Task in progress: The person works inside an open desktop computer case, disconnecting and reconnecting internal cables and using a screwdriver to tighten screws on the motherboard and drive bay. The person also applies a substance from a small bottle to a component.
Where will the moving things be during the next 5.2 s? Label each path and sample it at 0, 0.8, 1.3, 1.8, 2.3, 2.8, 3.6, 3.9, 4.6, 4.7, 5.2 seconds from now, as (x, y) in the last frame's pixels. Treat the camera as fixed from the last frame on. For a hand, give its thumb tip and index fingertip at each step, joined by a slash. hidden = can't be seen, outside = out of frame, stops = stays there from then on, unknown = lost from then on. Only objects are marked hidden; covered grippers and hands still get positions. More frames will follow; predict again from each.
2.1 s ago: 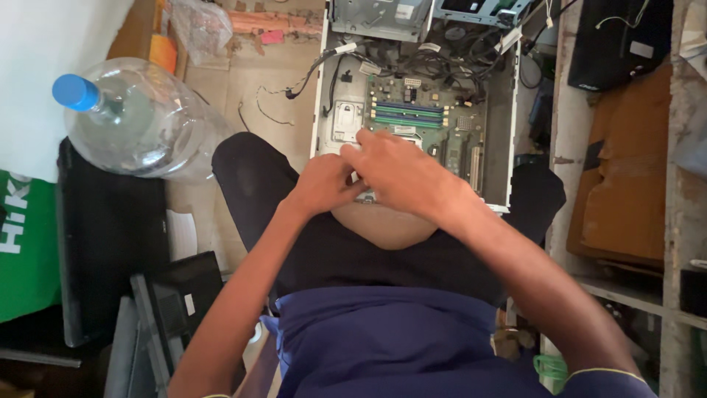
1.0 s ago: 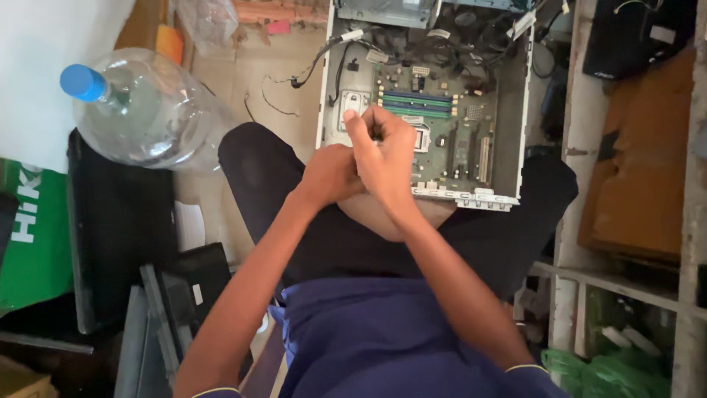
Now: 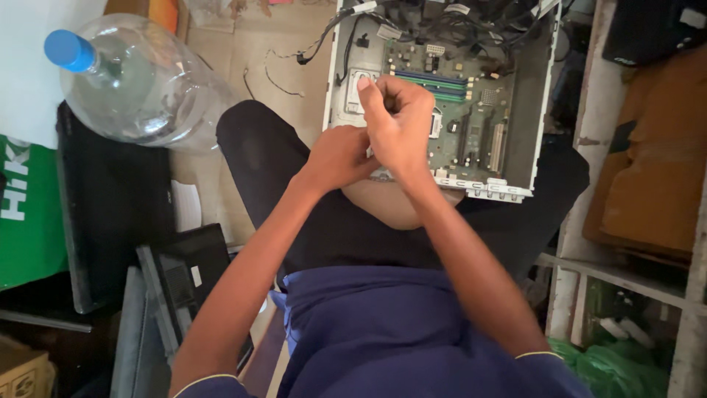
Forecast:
blue and red screwdriver: (390, 106) hidden hidden hidden hidden hidden (378, 137) (372, 141) (367, 150) (366, 152) (362, 158)
left hand: (380, 159)/(368, 154) (377, 160)/(368, 154) (379, 162)/(379, 141) (371, 168)/(377, 152) (371, 164)/(376, 149) (374, 170)/(376, 156) (377, 168)/(370, 158) (375, 167)/(373, 149) stops
right hand: (365, 79)/(376, 115) (356, 137)/(386, 122) (376, 157)/(360, 139) (354, 144)/(377, 130) (361, 167)/(379, 135) (384, 174)/(368, 153) (348, 153)/(379, 156) (341, 141)/(362, 139) (368, 160)/(361, 132) (360, 163)/(370, 134) (377, 162)/(354, 127)

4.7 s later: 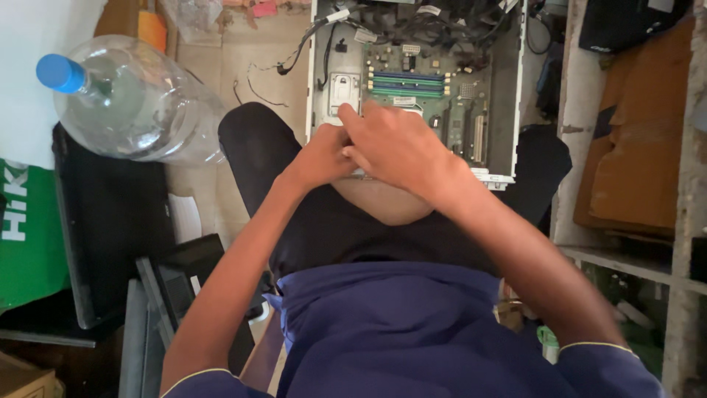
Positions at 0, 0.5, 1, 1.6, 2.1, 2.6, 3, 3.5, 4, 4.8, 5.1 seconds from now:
blue and red screwdriver: (355, 143) (351, 150) (352, 133) (375, 129) (376, 133) (372, 123) (360, 135) hidden hidden (393, 77) (390, 59)
left hand: (361, 154)/(365, 142) (362, 156)/(363, 145) (368, 151)/(368, 127) (369, 163)/(368, 155) (362, 157)/(363, 147) (374, 160)/(374, 151) (367, 151)/(367, 137) (368, 151)/(368, 138) (365, 147)/(368, 128) (343, 113)/(346, 122) (349, 112)/(343, 126)
right hand: (349, 154)/(357, 125) (365, 152)/(341, 117) (319, 129)/(338, 114) (345, 140)/(357, 152) (352, 100)/(356, 126) (342, 135)/(363, 146) (329, 128)/(347, 115) (361, 154)/(352, 121) (350, 135)/(363, 107) (393, 70)/(418, 47) (396, 47)/(415, 18)

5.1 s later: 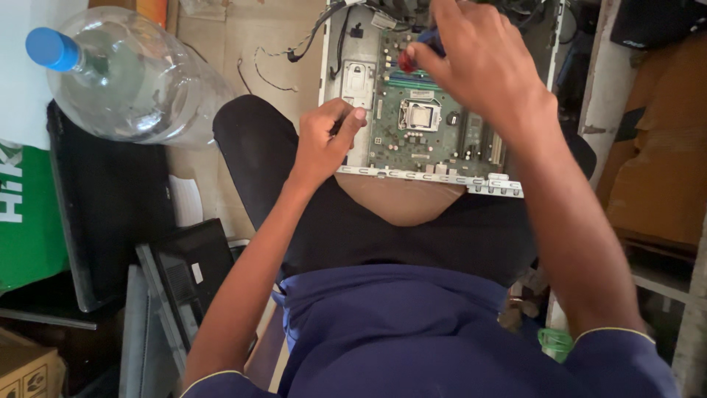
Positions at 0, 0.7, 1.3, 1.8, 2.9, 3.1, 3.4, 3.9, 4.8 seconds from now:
blue and red screwdriver: (411, 59) (450, 32) (399, 49) (394, 55) (381, 50) (387, 44) (388, 42) (388, 45) (388, 49)
left hand: (363, 112)/(356, 125) (393, 114)/(397, 94) (360, 80)/(359, 56) (376, 67)/(378, 34) (402, 54)/(393, 34) (401, 58)/(396, 36) (396, 59)/(396, 31) (393, 62)/(396, 33) (400, 62)/(395, 50)
right hand: (418, 46)/(442, 14) (461, 24)/(503, 8) (396, 37)/outside (392, 34)/(407, 3) unknown

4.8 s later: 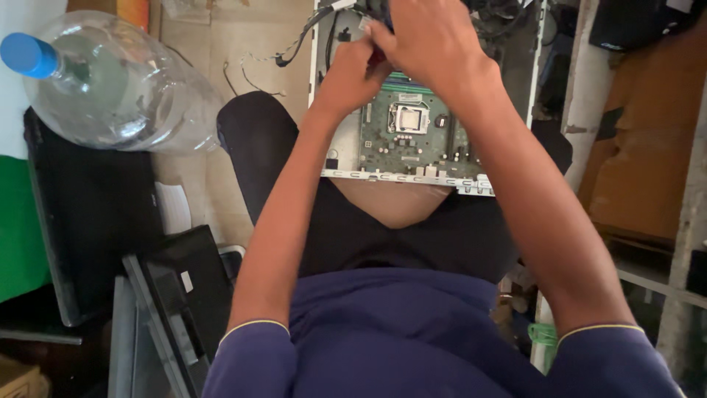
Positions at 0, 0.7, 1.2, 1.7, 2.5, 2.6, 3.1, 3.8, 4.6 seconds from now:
blue and red screwdriver: (379, 50) (377, 50) (379, 26) (383, 23) (390, 21) (389, 21) (386, 30) (383, 33) (387, 22)
left hand: (391, 63)/(386, 51) (388, 58)/(383, 51) (385, 52)/(384, 39) (387, 50)/(387, 33) (393, 48)/(394, 38) (395, 48)/(395, 39) (392, 48)/(390, 40) (395, 48)/(393, 38) (392, 48)/(393, 29)
right hand: (366, 31)/(398, 20) (372, 27)/(399, 0) (381, 35)/outside (386, 22)/outside (383, 22)/outside (377, 17)/outside (379, 26)/outside (381, 9)/outside (388, 26)/outside

